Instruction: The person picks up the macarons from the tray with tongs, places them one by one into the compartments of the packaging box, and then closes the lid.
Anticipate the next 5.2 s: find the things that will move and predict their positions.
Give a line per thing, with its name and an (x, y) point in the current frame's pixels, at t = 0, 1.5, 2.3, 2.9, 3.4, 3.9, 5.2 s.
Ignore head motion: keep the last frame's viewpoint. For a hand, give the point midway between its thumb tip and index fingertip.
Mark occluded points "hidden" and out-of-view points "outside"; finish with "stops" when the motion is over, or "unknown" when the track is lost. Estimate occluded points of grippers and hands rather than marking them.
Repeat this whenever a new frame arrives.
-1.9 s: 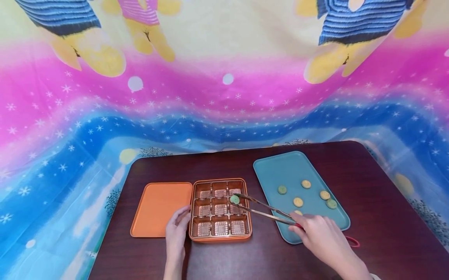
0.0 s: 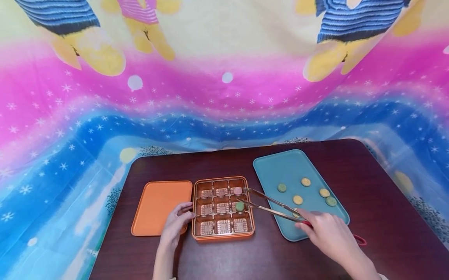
metal tongs with red handle: (289, 212) (319, 208) stops
right hand: (299, 223) (330, 222) (329, 222) (329, 222) (330, 220) stops

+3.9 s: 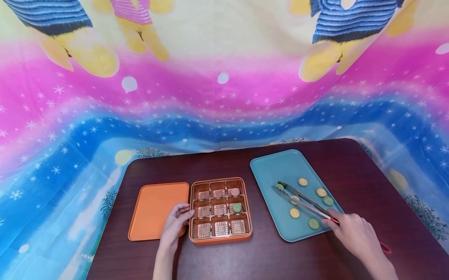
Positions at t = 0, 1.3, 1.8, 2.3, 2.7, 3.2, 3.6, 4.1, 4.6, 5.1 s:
metal tongs with red handle: (316, 210) (316, 207) (311, 206) (303, 207) (296, 209) (286, 216) (280, 219) (280, 223) stops
green macaron: (280, 187) (279, 183) (271, 182) (262, 184) (255, 189) (245, 197) (240, 203) (239, 209) (238, 223) (237, 224)
right hand: (328, 219) (327, 217) (322, 216) (313, 216) (308, 220) (298, 225) (293, 231) (295, 239) stops

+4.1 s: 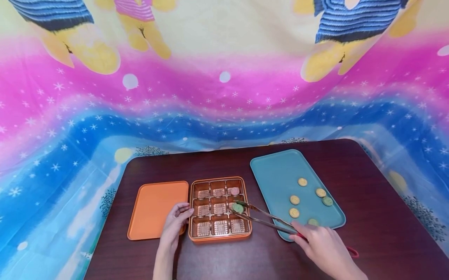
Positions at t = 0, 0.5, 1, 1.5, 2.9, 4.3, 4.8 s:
metal tongs with red handle: (280, 223) (280, 226) (280, 224) (287, 211) (311, 196) (326, 204) (327, 207)
green macaron: (239, 208) (238, 222) stops
right hand: (295, 239) (294, 239) (294, 238) (298, 228) (326, 224) (344, 229) (346, 231)

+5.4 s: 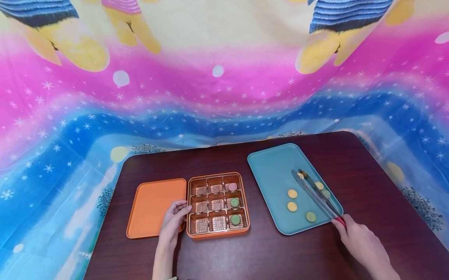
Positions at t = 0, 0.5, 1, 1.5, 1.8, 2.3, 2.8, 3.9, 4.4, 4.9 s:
metal tongs with red handle: (323, 201) (324, 201) (324, 201) (321, 196) (318, 195) (310, 196) (297, 196) (278, 203) (285, 210) (288, 215)
yellow macaron: (301, 176) (302, 177) (302, 176) (301, 173) (299, 173) (290, 172) (275, 174) (247, 195) stops
right hand: (342, 224) (342, 226) (342, 227) (341, 224) (339, 223) (329, 222) (315, 221) (294, 223) (303, 231) (308, 238)

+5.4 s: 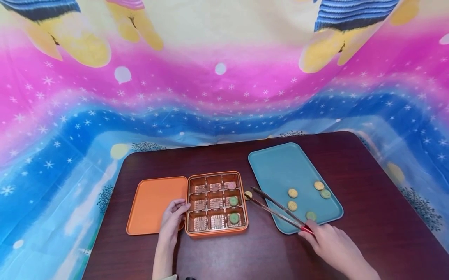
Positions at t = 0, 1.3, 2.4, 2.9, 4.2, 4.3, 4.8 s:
metal tongs with red handle: (288, 215) (290, 209) (296, 213) (296, 213) (297, 200) (295, 201) (284, 205)
yellow macaron: (248, 194) (247, 195) (254, 201) (254, 201) (251, 183) (249, 183) (237, 188)
right hand: (307, 238) (310, 226) (318, 231) (318, 231) (322, 222) (321, 222) (308, 223)

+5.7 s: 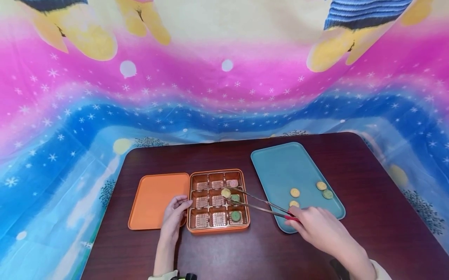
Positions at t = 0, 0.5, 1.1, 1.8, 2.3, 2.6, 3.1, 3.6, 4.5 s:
metal tongs with red handle: (274, 209) (273, 208) (275, 204) (289, 204) (315, 209) (324, 214) (331, 218) (334, 220) (340, 224)
right hand: (294, 226) (292, 226) (295, 222) (310, 225) (333, 232) (343, 238) (352, 245) (355, 249) (360, 254)

